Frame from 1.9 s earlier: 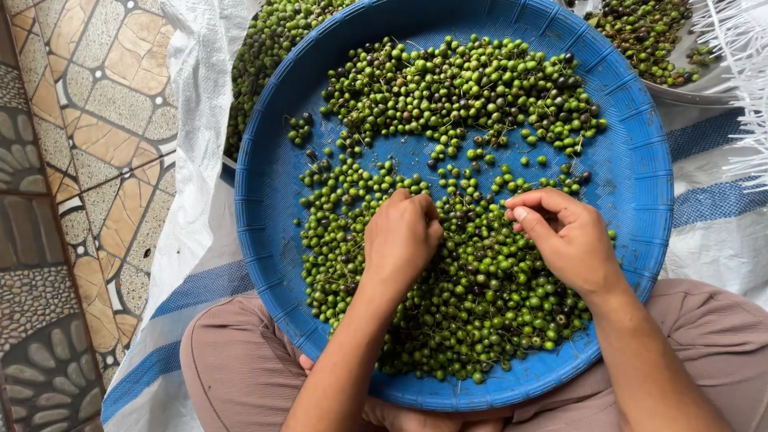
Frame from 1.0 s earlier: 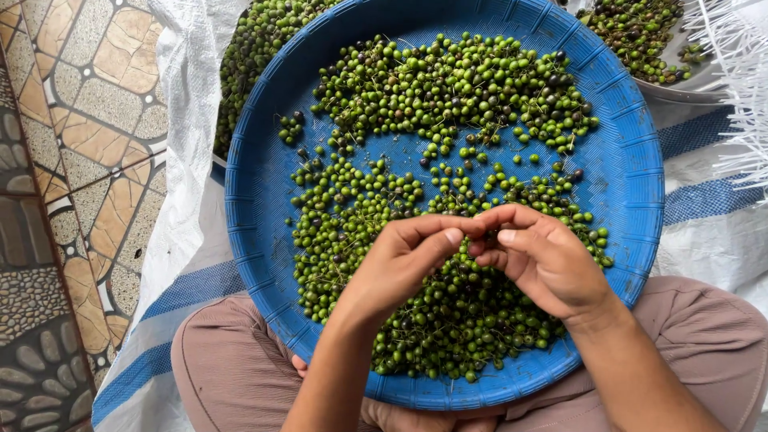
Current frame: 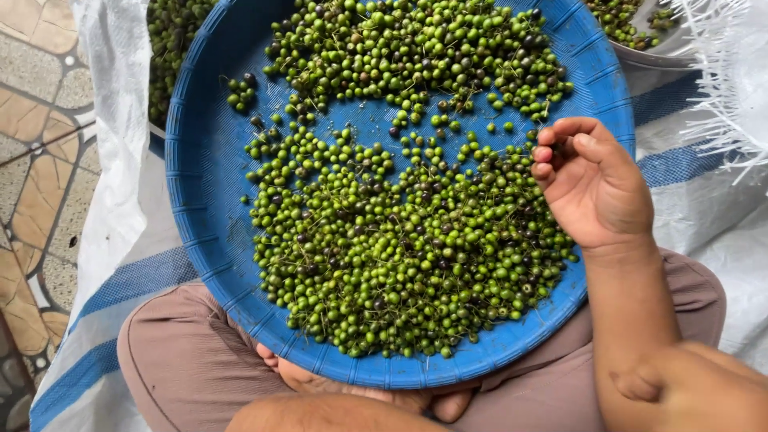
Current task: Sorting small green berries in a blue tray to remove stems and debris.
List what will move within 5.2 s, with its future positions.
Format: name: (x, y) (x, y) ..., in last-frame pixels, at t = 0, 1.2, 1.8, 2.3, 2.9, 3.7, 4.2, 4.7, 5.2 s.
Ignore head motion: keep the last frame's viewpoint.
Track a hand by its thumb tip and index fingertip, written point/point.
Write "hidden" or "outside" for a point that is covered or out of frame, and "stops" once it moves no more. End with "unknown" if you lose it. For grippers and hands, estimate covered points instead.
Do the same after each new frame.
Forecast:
small berry sprig with stems: hidden hidden (461, 122) (486, 134) (490, 150) (479, 153) stops
left hand: (767, 426)/outside (453, 117)/(459, 122) (454, 122)/(454, 133) (475, 147)/(483, 153) (473, 167)/(480, 172) (457, 147)/(465, 150) (456, 147)/(463, 149) (454, 153)/(457, 158) (452, 154)/(455, 160)
right hand: (575, 141)/(564, 130) (555, 128)/(547, 121) (553, 127)/(545, 119) (508, 152)/(492, 134) (505, 164)/(495, 139) (495, 184)/(503, 155) (511, 165)/(512, 121) (519, 175)/(528, 152) (527, 163)/(524, 146)

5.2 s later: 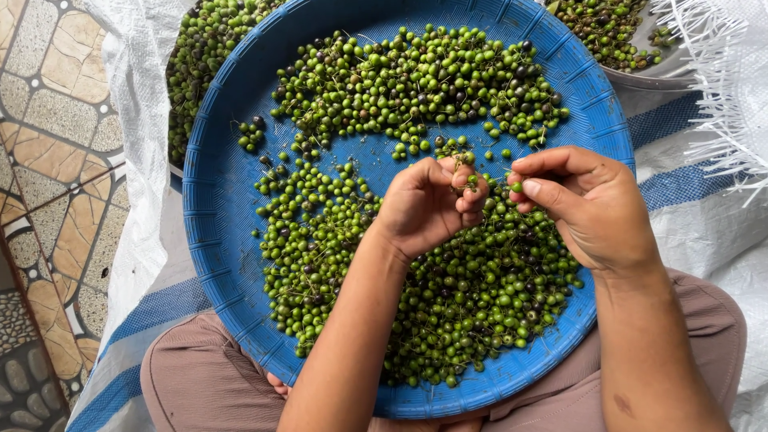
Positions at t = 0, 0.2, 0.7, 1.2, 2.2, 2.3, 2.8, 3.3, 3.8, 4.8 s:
small berry sprig with stems: (470, 180) (474, 183) (480, 198) hidden hidden hidden hidden hidden hidden hidden
left hand: (447, 180)/(450, 185) (452, 181)/(453, 187) (465, 201)/(465, 203) (465, 300)/(464, 283) (409, 178)/(414, 169) (422, 177)/(417, 169) (468, 193)/(469, 181) (346, 196)/(338, 179) (348, 224)/(342, 212) (326, 177)/(319, 166)
right hand: (523, 185)/(519, 168) (520, 185)/(511, 172) (520, 188)/(516, 170) (490, 231)/(477, 231) (517, 164)/(509, 161) (516, 165)/(507, 162) (493, 174)/(466, 176) (507, 167)/(491, 164) (511, 163)/(494, 159) (514, 164)/(498, 162)

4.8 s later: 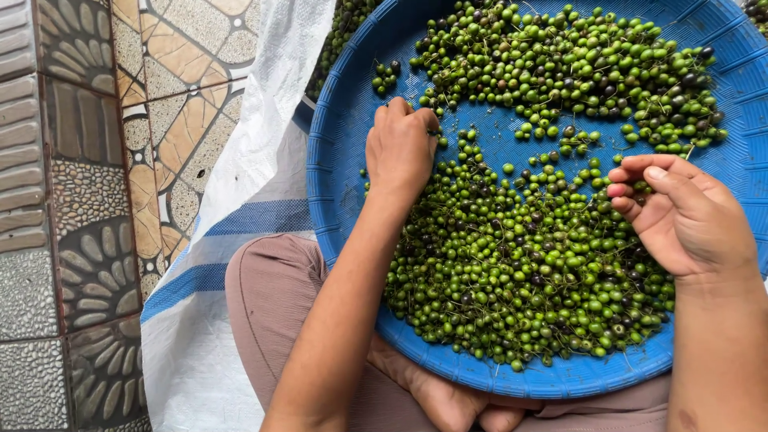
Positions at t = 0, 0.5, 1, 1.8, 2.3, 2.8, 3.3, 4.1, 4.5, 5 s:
left hand: (434, 139)/(431, 126) (507, 163)/(499, 164) (429, 127)/(419, 83) (439, 113)/(438, 80) (421, 135)/(431, 132) (407, 150)/(409, 134) (432, 128)/(449, 127) (538, 126)/(532, 128) (515, 93)/(533, 69) (483, 106)/(509, 84)
right hand: (647, 171)/(627, 165) (610, 183)/(576, 173) (601, 186)/(566, 181) (609, 187)/(578, 182) (610, 186)/(579, 181) (612, 184)/(581, 179) (613, 184)/(583, 178) (623, 180)/(590, 172) (638, 169)/(594, 164) (631, 173)/(593, 167)

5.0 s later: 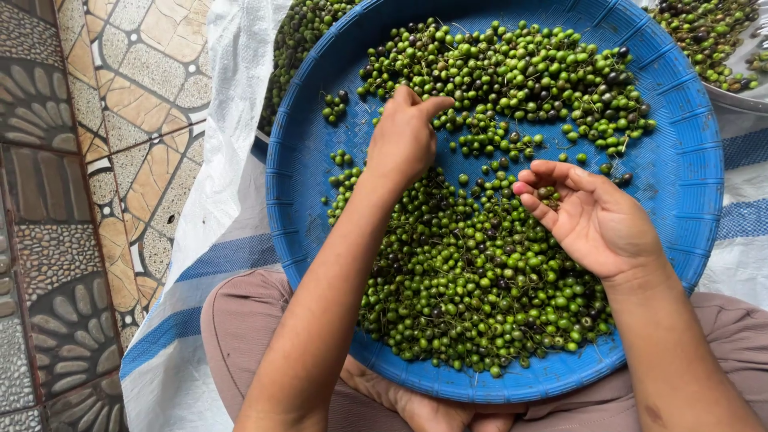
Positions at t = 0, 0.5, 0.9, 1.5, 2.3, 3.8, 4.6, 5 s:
left hand: (428, 123)/(450, 99) (402, 113)/(422, 98) (364, 112)/(378, 98) (372, 127)/(397, 113) (364, 138)/(366, 137) (407, 158)/(399, 160) (446, 158)/(458, 141) (461, 162)/(465, 155)

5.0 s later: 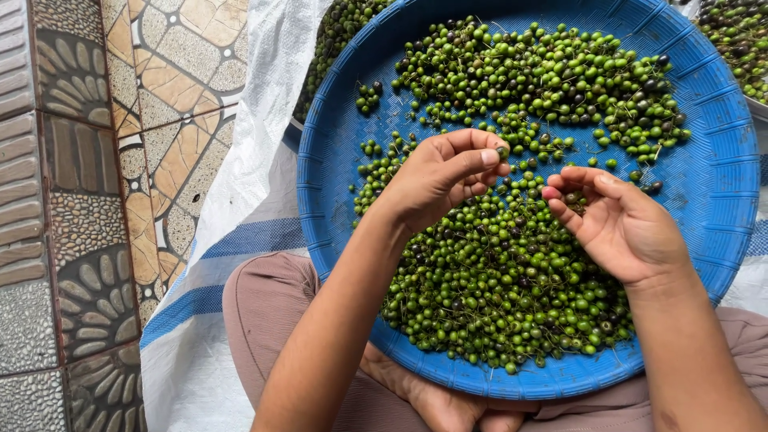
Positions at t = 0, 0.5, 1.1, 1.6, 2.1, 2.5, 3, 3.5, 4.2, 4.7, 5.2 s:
small dark berry: (500, 151) (517, 171) hidden hidden hidden hidden hidden hidden hidden hidden hidden
handful of discolored berries and stems: (575, 198) (572, 200) (574, 200) (575, 200) (576, 201) (578, 200) (579, 200) (647, 190) (763, 171) (766, 167) outside
left hand: (498, 157)/(501, 151) (512, 178)/(511, 161) (442, 141)/(440, 143) (439, 163)/(438, 158) (449, 157)/(441, 152) (439, 105)/(443, 120) (465, 106)/(444, 106) (595, 181)/(581, 171) (497, 171)/(483, 163) (542, 154)/(536, 165) (573, 137)/(593, 140)
right hand: (596, 178)/(567, 175) (594, 179)/(564, 176) (596, 179)/(569, 174) (595, 179)/(568, 174) (597, 178)/(570, 175) (600, 178)/(573, 175) (600, 177)/(572, 175) (605, 171)/(572, 165) outside outside outside

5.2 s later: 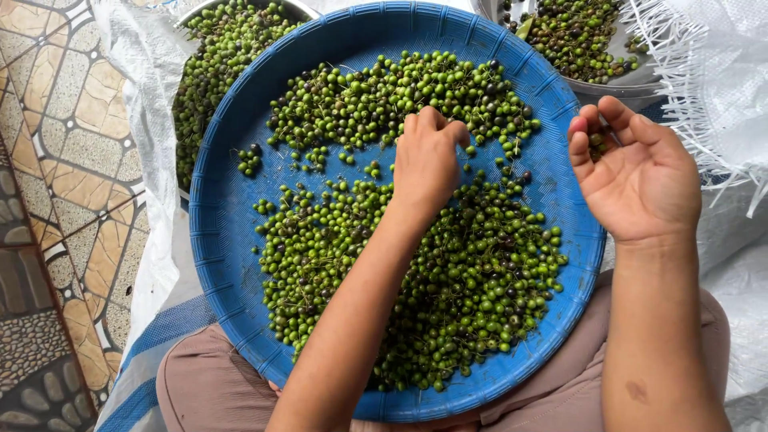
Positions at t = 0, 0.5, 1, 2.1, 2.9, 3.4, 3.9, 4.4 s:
handful of discolored berries and stems: (598, 144) (594, 144) (596, 146) (595, 146) (556, 144) (577, 140) stops
left hand: (446, 147)/(465, 145) (457, 146)/(471, 133) (465, 140)/(462, 145) (508, 131)/(510, 122) (534, 110)/(542, 100) (460, 175)/(472, 180) (485, 184)/(475, 181) (497, 180)/(480, 173)
right hand: (633, 122)/(608, 106) (629, 122)/(606, 107) (630, 122)/(608, 109) (630, 121)/(608, 107) (587, 122)/(558, 112) (612, 120)/(584, 105) stops

